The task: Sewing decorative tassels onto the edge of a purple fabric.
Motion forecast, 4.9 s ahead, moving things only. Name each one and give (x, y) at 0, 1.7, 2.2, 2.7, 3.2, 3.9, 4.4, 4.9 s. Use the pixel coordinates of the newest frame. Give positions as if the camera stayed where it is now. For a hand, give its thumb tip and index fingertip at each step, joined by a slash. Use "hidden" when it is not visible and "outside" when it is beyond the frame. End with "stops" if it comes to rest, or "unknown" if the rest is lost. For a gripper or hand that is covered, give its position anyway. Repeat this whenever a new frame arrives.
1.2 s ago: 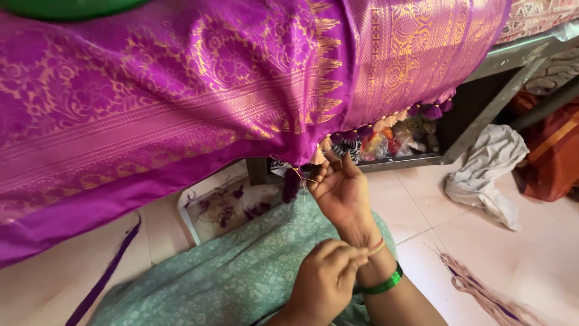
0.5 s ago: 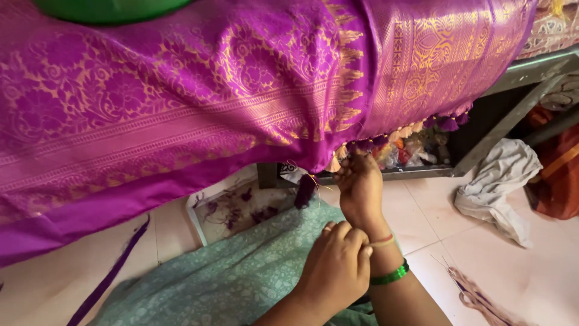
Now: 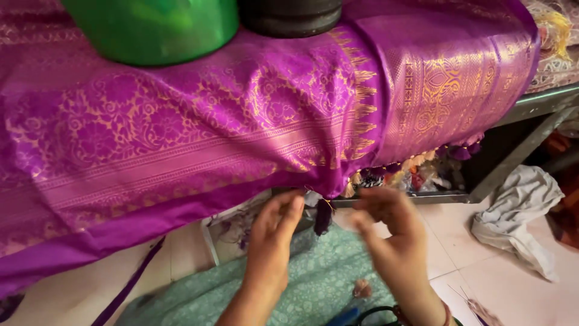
purple silk fabric with gold pattern: (276, 122) (269, 125) (268, 127) (270, 120) (266, 125) (258, 129) stops
purple tassel thread bundle: (323, 217) (319, 236) (308, 223) (314, 225) (307, 225) (309, 223) (311, 226) (283, 238)
black-handled scissors: (375, 317) hidden (401, 278) (407, 268) (448, 219) (378, 194) (381, 203) hidden
left hand: (299, 205)/(302, 204) (311, 218)/(306, 223) (301, 225)/(300, 227) (250, 206)/(252, 205) (321, 194)/(318, 185) (310, 206)/(319, 205) (309, 209)/(318, 209) (271, 217)/(282, 215)

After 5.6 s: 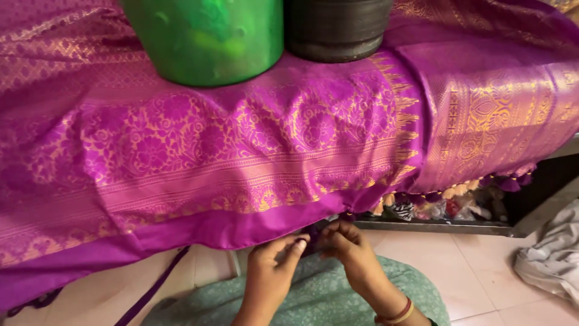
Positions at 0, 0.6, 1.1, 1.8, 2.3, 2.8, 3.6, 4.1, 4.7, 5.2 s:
purple silk fabric with gold pattern: (303, 140) (303, 140) (303, 140) (303, 140) (303, 140) (303, 140) (303, 140) (303, 140) (303, 140) (321, 127)
purple tassel thread bundle: (312, 241) (335, 281) (347, 280) (335, 305) (246, 271) (278, 279) (303, 284) (315, 293) (367, 274) (411, 257)
sewing needle: hidden hidden hidden hidden hidden (274, 283) (296, 271) (308, 278) (362, 253) (406, 232)
left hand: (299, 240)/(302, 233) (302, 307)/(301, 293) (302, 294)/(301, 283) (325, 293)/(326, 290) (239, 269)/(235, 267) (258, 272)/(259, 272) (284, 279)/(285, 272) (312, 282)/(313, 268) (347, 292)/(339, 287) (326, 226)/(324, 226)
right hand: (331, 233)/(325, 232) (362, 305)/(357, 295) (365, 297)/(359, 285) (339, 310)/(337, 312) (320, 238)/(322, 229) (324, 234)/(323, 224) (310, 270)/(308, 265) (331, 271)/(327, 267) (353, 273)/(355, 269) (426, 223)/(422, 221)

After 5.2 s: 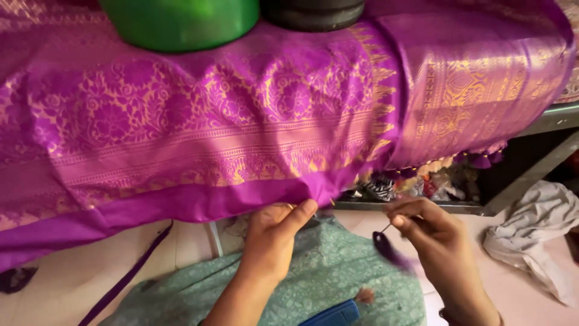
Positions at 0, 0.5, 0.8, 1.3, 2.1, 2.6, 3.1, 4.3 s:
purple tassel thread bundle: (391, 253) (363, 260) (353, 242) (333, 234) (311, 253) (325, 250) (328, 236) (354, 250)
sewing needle: (386, 227) (347, 205) (349, 204) hidden hidden hidden (343, 199) hidden
left hand: (303, 222)/(301, 222) (336, 200)/(346, 195) (324, 202)/(330, 195) (312, 219)/(318, 212) (315, 216)/(324, 230) (325, 207)/(335, 208) (319, 202)/(337, 214) (325, 220)/(327, 213)
right hand: (407, 218)/(402, 216) (354, 221)/(348, 215) (356, 219)/(350, 216) (337, 220)/(330, 225) (340, 228)/(340, 214) (338, 217)/(341, 212) (363, 184)/(365, 186) (433, 241)/(410, 248)

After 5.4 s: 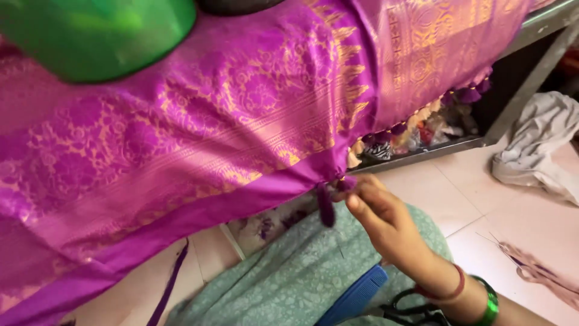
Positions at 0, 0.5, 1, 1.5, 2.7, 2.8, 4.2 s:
purple silk fabric with gold pattern: (258, 118) (258, 118) (258, 118) (252, 135) (250, 137) (249, 134) (249, 123)
purple tassel thread bundle: (326, 206) (326, 206) (326, 206) hidden (306, 236) (315, 239) (320, 222)
blue plastic comb: (353, 297) (386, 283) (405, 274) (434, 251) (399, 242) (387, 237) outside

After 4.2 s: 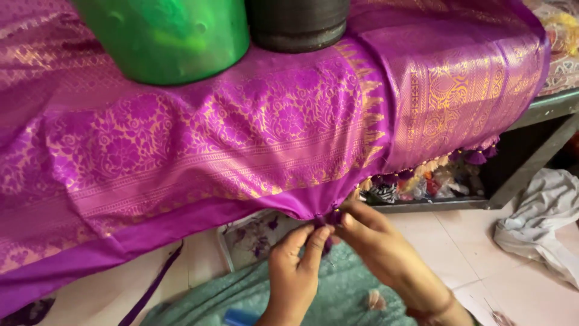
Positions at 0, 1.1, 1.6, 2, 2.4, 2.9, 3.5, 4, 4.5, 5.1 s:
purple silk fabric with gold pattern: (282, 129) (281, 134) (285, 132) (284, 134) (293, 130) (294, 128) (296, 128) (296, 126) (290, 124) (297, 125)
purple tassel thread bundle: (324, 235) (325, 241) (321, 234) (325, 231) (329, 227) (333, 223) (334, 222) (334, 222) (330, 221) (335, 221)
thin gold thread: hidden hidden hidden hidden hidden (348, 246) (333, 235) (356, 284) (465, 212) (354, 286)
left hand: (324, 231)/(328, 229) (320, 221)/(324, 228) (325, 216)/(326, 213) (332, 218)/(340, 221) (319, 208)/(320, 209) (324, 210)/(332, 211) (327, 210)/(334, 212) (321, 206)/(331, 208) (319, 205)/(326, 211) (328, 210)/(339, 215)
right hand: (340, 224)/(326, 215) (333, 231)/(323, 234) outside (371, 243)/(357, 230) (439, 255)/(412, 259) (383, 241)/(377, 239) (347, 264)/(342, 255) (351, 272)/(352, 266) (469, 219)/(455, 216) (341, 270)/(320, 234)

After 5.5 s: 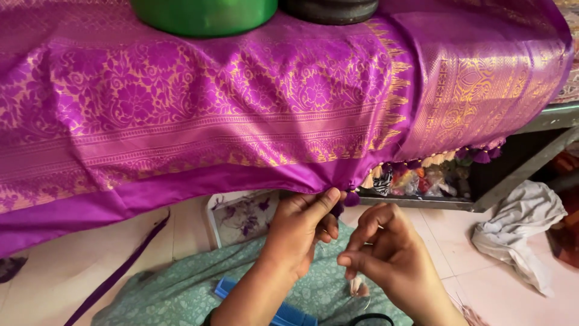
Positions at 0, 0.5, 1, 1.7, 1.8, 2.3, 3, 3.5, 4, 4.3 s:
purple silk fabric with gold pattern: (299, 101) (299, 103) (304, 105) (292, 111) (291, 111) (291, 111) (298, 103) (290, 105) (300, 105) (301, 107)
purple tassel thread bundle: (336, 209) (334, 207) (331, 204) (330, 221) (329, 223) (321, 219) (309, 212) (311, 208) hidden hidden
thin gold thread: (353, 281) (348, 287) (337, 237) hidden hidden hidden hidden hidden hidden hidden
left hand: (333, 192)/(342, 198) (332, 190)/(340, 196) (330, 189)/(337, 193) (337, 206)/(335, 206) (336, 208)/(340, 212) (326, 210)/(325, 201) (334, 208)/(330, 204) (328, 206)/(323, 205) (332, 210)/(328, 204) (325, 217)/(329, 203)
right hand: (346, 259)/(364, 233) (340, 252)/(359, 233) (354, 245)/(350, 238) (361, 206)/(349, 198) (357, 201)/(339, 191) (331, 193)/(326, 184) (366, 222)/(347, 215) (333, 196)/(329, 187) (366, 226)/(348, 219) (331, 197)/(325, 191)

